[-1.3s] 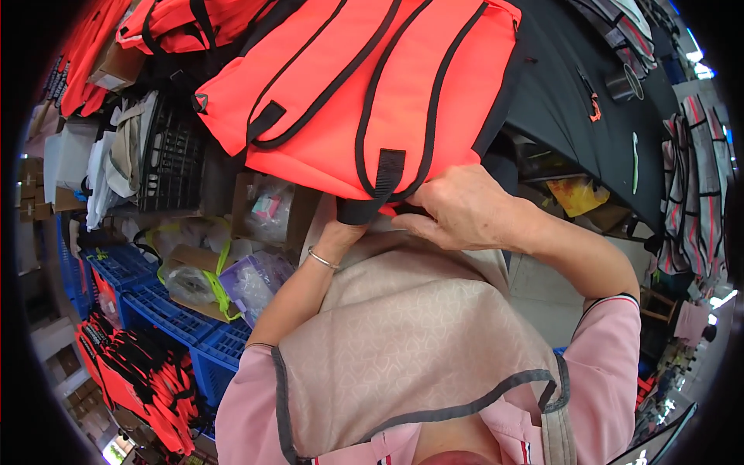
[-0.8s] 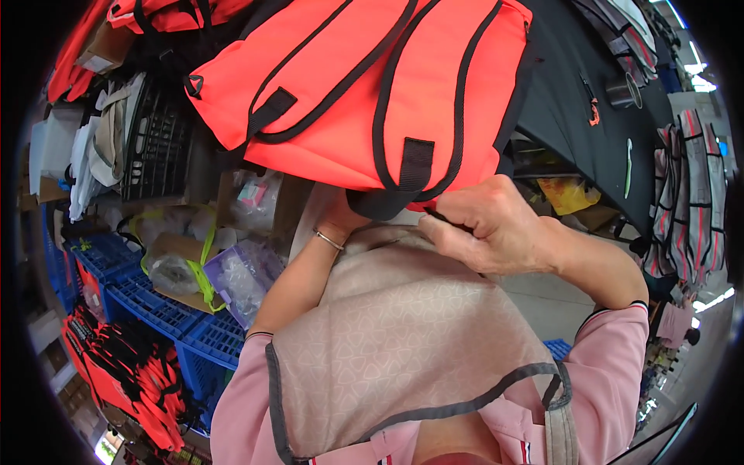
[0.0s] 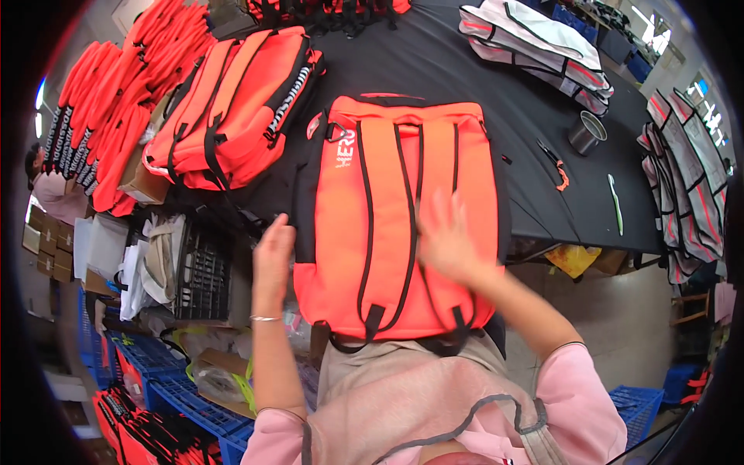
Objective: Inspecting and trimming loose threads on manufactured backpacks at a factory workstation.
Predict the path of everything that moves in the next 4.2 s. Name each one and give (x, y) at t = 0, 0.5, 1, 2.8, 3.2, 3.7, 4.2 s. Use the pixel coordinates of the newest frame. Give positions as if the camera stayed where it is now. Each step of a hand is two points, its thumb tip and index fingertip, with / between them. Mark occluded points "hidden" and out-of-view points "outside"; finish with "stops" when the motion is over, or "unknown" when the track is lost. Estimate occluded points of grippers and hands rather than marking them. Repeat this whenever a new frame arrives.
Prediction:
neon orange backpack with black trim: (401, 215) (398, 220) (366, 80) (270, 17) (226, 97) (220, 93) (201, 98)
left hand: (288, 228)/(283, 217) (341, 254)/(317, 242) (208, 135)/(224, 129) (77, 99)/(82, 83) (135, 136)/(140, 142) (128, 171)/(130, 174) (203, 309)/(211, 306)
right hand: (414, 226)/(422, 192) (488, 200)/(501, 190) (585, 34)/(588, 35) outside (259, 71)/(278, 53) (299, 67)/(304, 60) (547, 42)/(545, 53)

